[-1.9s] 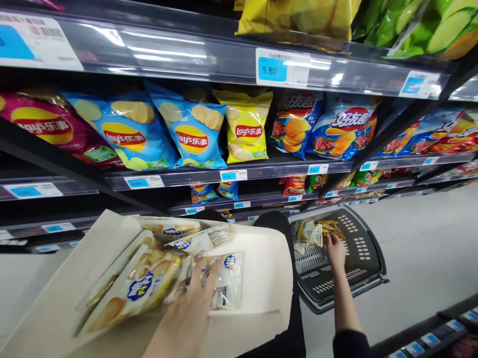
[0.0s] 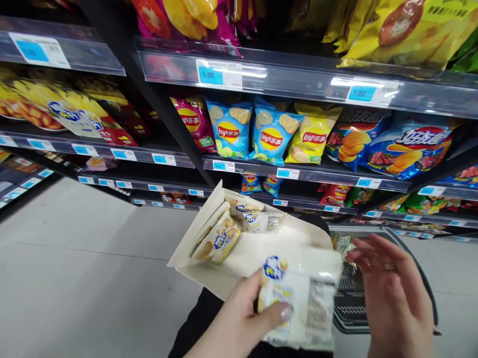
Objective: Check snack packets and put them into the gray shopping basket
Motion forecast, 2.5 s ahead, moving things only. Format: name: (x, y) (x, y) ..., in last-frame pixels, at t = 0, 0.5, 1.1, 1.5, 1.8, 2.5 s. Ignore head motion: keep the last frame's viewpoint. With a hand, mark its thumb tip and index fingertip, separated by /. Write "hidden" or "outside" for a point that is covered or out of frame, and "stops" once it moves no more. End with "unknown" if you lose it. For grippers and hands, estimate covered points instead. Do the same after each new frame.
cream snack packet: (300, 296) (292, 280) (303, 294) (303, 292) (299, 295) (297, 283)
left hand: (292, 309)/(294, 286) (269, 282)/(260, 239) (284, 300)/(285, 294) (295, 300)/(287, 292) (291, 295)/(288, 300) (286, 286)/(273, 293)
right hand: (365, 277)/(355, 241) (324, 294)/(319, 273) (319, 298)/(322, 300) (314, 299)/(318, 300) (314, 302)/(318, 305) (303, 290)/(326, 309)

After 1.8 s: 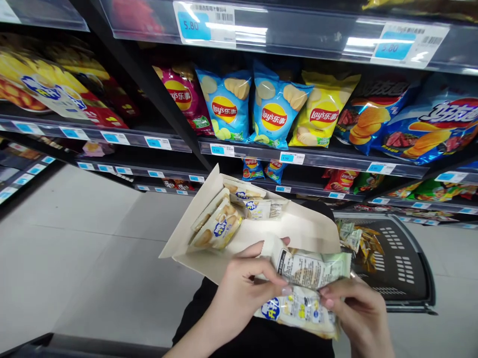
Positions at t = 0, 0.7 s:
cream snack packet: (302, 288) (300, 274)
left hand: (293, 288)/(290, 294) (288, 277)/(274, 284)
right hand: (318, 295)/(323, 298) (306, 281)/(330, 300)

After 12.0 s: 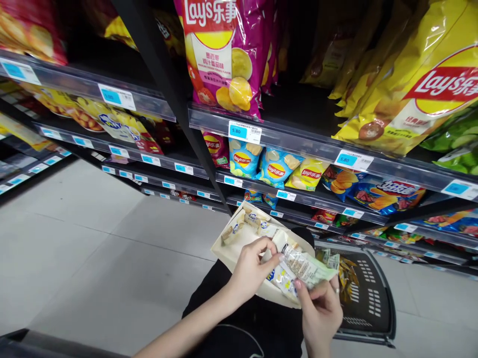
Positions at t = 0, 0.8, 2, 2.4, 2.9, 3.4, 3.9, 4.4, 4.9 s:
cream snack packet: (300, 268) (292, 261) (300, 266) (300, 270) (295, 279) (306, 266) (337, 263) (328, 255) (328, 260)
left hand: (282, 254)/(274, 261) (281, 250)/(280, 247) (273, 246)/(271, 240) (289, 259)/(283, 265) (278, 260)/(273, 263) (296, 260)/(289, 271) (261, 233)/(259, 222) (269, 223)/(270, 218) (272, 222)/(269, 229)
right hand: (299, 280)/(308, 306) (312, 270)/(317, 254) (325, 285)/(325, 276) (323, 279)/(333, 266) (314, 283)/(312, 296) (320, 279)/(310, 293) (345, 271)/(345, 275) (323, 251)/(327, 252) (341, 261)/(335, 262)

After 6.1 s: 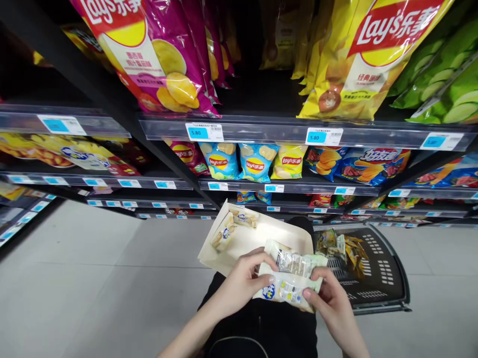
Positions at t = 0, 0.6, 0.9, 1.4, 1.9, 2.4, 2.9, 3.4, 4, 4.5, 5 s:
cream snack packet: (291, 275) (290, 277) (289, 274) (287, 281) (283, 264) (278, 268) (278, 266) (278, 281) (281, 256) (296, 261) (292, 280)
left hand: (274, 278)/(276, 277) (274, 281)/(279, 277) (293, 282)/(289, 275) (278, 281)/(283, 283) (276, 263)/(271, 270) (259, 242)/(264, 244) (260, 239)/(262, 256) (257, 236)/(256, 249) (255, 243)/(248, 259) (259, 253)/(263, 258) (248, 258)/(263, 258)
right hand: (304, 291)/(311, 285) (302, 288)/(307, 288) (297, 283)/(306, 281) (301, 288)/(300, 295) (298, 269)/(313, 269) (282, 287)/(281, 287) (287, 281)/(282, 286) (284, 301)/(280, 303) (300, 264)/(303, 268) (313, 268)/(312, 267) (332, 289)/(324, 278)

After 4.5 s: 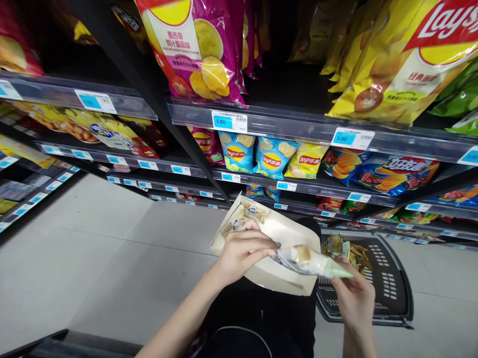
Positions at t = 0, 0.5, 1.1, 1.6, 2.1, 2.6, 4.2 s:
cream snack packet: (308, 262) (303, 280) (298, 264) (309, 272) (309, 278) (297, 262) (341, 241)
cream snack packet: (233, 225) (233, 225) (233, 225) (233, 225) (233, 225) (233, 225) (252, 215)
left hand: (275, 249)/(277, 254) (265, 252)/(279, 254) (275, 252)/(269, 224) (273, 253)/(277, 262) (280, 263)/(275, 267) (279, 252)/(268, 226) (260, 212)/(254, 207)
right hand: (325, 271)/(324, 270) (345, 295)/(338, 284) (326, 276)/(332, 264) (339, 287)/(338, 292) (344, 295)/(351, 297) (317, 275)/(306, 266) (358, 241)/(362, 241)

